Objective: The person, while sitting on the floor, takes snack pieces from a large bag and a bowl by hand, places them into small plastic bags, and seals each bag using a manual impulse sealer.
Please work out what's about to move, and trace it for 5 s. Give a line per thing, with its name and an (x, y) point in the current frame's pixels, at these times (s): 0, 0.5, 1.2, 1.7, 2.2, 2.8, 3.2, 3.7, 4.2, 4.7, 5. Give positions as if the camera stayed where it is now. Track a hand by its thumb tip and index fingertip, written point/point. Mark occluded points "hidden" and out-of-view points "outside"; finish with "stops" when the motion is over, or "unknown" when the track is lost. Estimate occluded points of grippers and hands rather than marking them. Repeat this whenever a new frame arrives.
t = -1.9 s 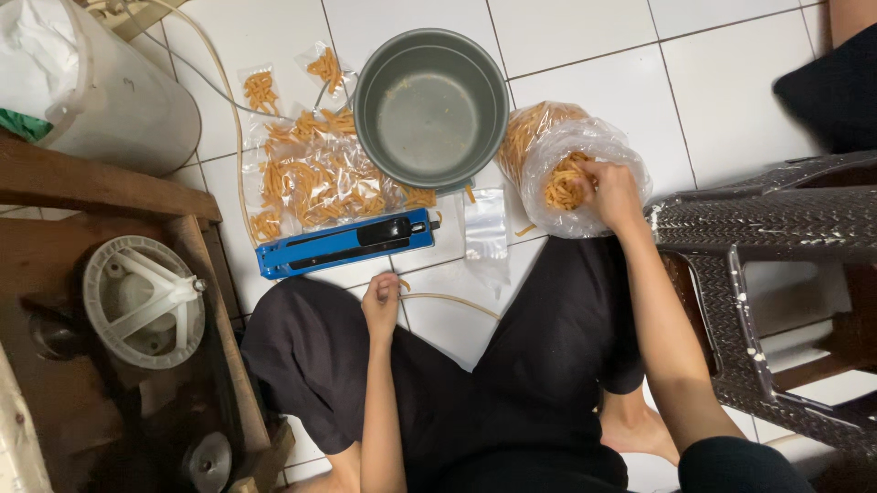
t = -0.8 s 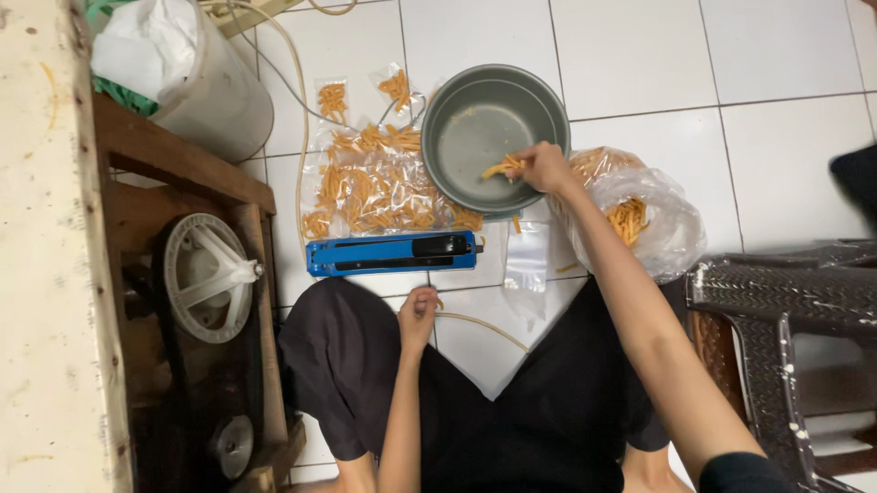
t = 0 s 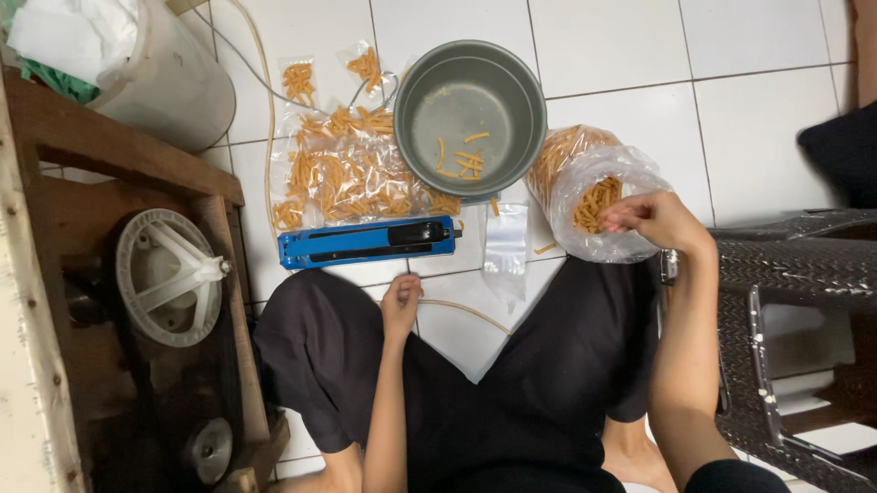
small clear plastic bag: hidden hidden hidden hidden hidden hidden hidden (507, 244) (508, 251) (513, 298) (503, 300)
left hand: (417, 285)/(417, 279) (418, 286)/(418, 279) (418, 282)/(417, 280) (420, 282)/(418, 280) (420, 282)/(419, 280) (419, 283)/(417, 279) (418, 284)/(417, 279) (420, 284)/(420, 279) (441, 295)/(441, 290) (509, 290)/(506, 277) (488, 274)/(492, 255)
right hand: (611, 221)/(600, 217) (588, 211)/(580, 206) (504, 162)/(500, 158) (604, 219)/(594, 213) (580, 207)/(582, 200) (517, 176)/(513, 167) (499, 201)/(499, 194) (512, 284)/(507, 257) (509, 278)/(514, 279) (505, 326)/(513, 330) (493, 313)/(500, 320)

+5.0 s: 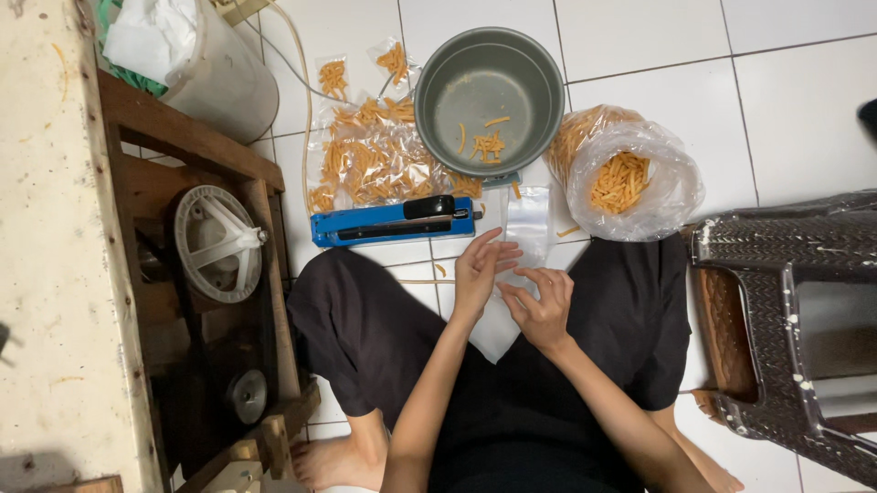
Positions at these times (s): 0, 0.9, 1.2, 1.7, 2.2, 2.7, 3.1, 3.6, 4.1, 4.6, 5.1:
small clear plastic bag: (513, 271) (505, 275) (502, 277) (489, 281) (490, 283) (479, 263) (474, 248) (471, 235) (472, 229) (477, 236) (474, 238)
left hand: (498, 246)/(503, 228) (512, 266)/(507, 266) (511, 275)/(501, 270) (518, 298)/(513, 267) (489, 292)/(485, 293) (480, 275)/(486, 272) (475, 264)/(475, 263) (473, 259)/(473, 257) (473, 255)/(473, 254) (480, 259)/(482, 256) (480, 260)/(479, 258)
right hand: (503, 285)/(510, 291) (495, 263)/(495, 242) (498, 260)/(508, 263) (508, 286)/(510, 282) (500, 300)/(513, 294) (488, 276)/(496, 275) (512, 121)/(505, 118) (514, 121)/(517, 130) (508, 184)/(505, 184) (496, 226)/(476, 232) (504, 154)/(497, 140)

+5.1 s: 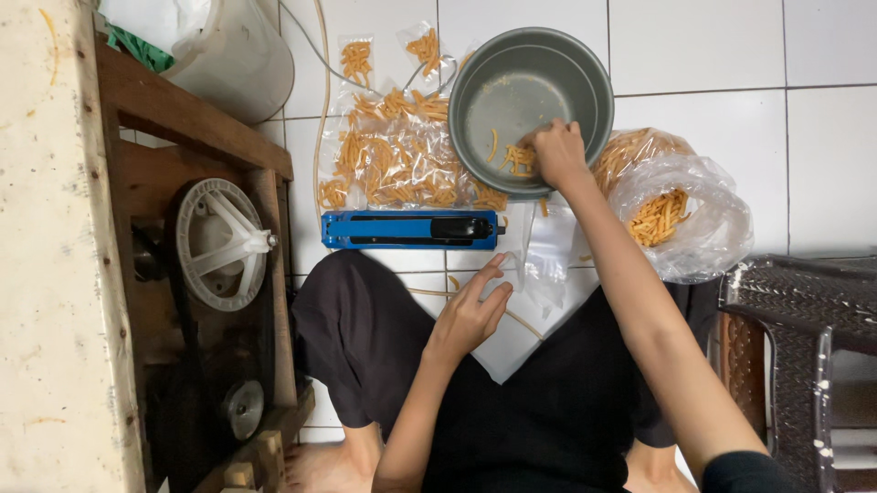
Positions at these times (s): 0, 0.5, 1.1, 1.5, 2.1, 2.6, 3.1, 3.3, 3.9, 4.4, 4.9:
handful of orange snack sticks: (518, 157) (518, 157) (518, 157) (518, 157) (518, 157) (518, 157) (518, 157) (518, 157) (518, 157) (517, 158) (523, 267)
right hand: (533, 164)/(528, 149) (544, 155)/(540, 152) (538, 245)/(540, 235) (541, 273)/(540, 276) (524, 188)/(522, 183) (489, 149)/(492, 140) (517, 263)/(525, 252) (517, 270)/(519, 266) (521, 163)/(512, 152) (522, 160)/(523, 153) (536, 270)/(536, 266)

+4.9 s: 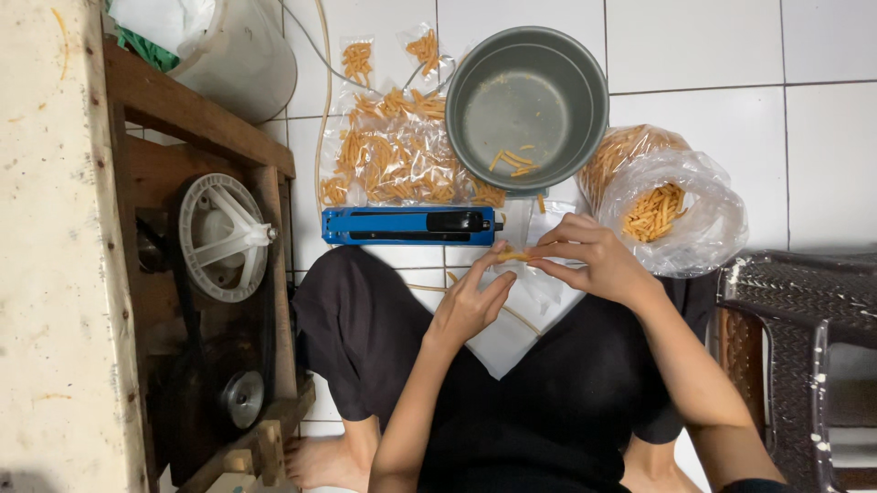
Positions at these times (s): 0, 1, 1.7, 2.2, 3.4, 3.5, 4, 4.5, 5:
small clear plastic bag: (510, 260) (507, 262) (500, 253) (502, 255) (497, 249) stops
handful of orange snack sticks: (514, 256) (506, 254) (497, 244) (493, 248) (490, 240) (489, 240) (485, 239) (493, 250) (490, 239)
right hand: (529, 261)/(530, 257) (524, 257)/(522, 256) (518, 183)/(520, 182) (513, 154)/(513, 150) (499, 146)/(509, 144) (499, 152)/(515, 145) (522, 140)/(522, 132) (504, 252)/(505, 245) (531, 175)/(534, 171)

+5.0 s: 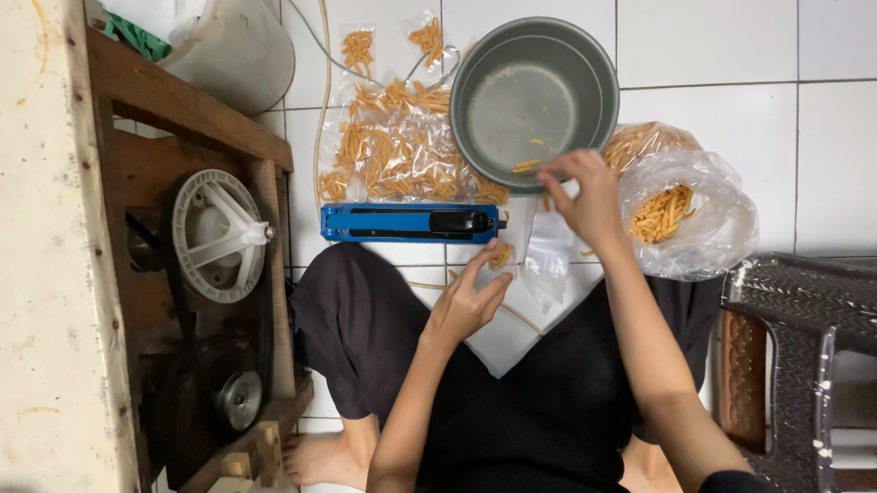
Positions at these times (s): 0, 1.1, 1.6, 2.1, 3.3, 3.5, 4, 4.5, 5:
small clear plastic bag: (502, 255) (501, 255) (503, 251) (509, 266) (508, 279) (506, 278) (496, 283) (400, 215) (419, 178)
handful of orange snack sticks: (500, 255) (500, 255) (501, 251) (507, 267) (502, 282) (500, 282) (495, 284) (394, 215) (410, 168)
left hand: (507, 279)/(507, 279) (507, 280)/(507, 279) (506, 277)/(508, 275) (514, 285)/(517, 283) (523, 303)/(512, 273) (521, 302)/(510, 273) (508, 302)/(489, 263) (399, 197)/(406, 182) (424, 174)/(427, 156)
right hand: (539, 177)/(541, 174) (523, 159)/(528, 152) (508, 205)/(513, 190) (513, 273)/(518, 264) (534, 291)/(547, 285) (543, 287)/(551, 274) (508, 277)/(504, 281) (410, 232)/(402, 243) (443, 244)/(441, 229)

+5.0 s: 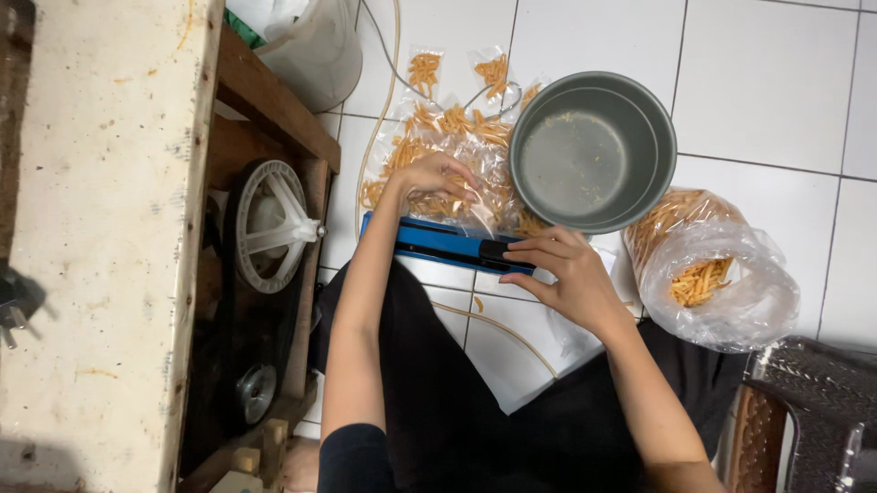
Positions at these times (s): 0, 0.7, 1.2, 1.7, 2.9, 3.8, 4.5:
small clear plastic bag: (470, 203) (471, 231) (474, 231) (477, 234) (452, 277) (476, 277) (480, 273)
handful of orange snack sticks: (463, 192) (469, 225) (473, 226) (475, 225) (446, 288) (474, 281) (480, 277)
left hand: (477, 201)/(481, 183) (485, 234)/(496, 220) (489, 239)/(503, 225) (486, 227)/(492, 201) (455, 278)/(440, 273) (477, 273)/(462, 277) (484, 286)/(474, 276)

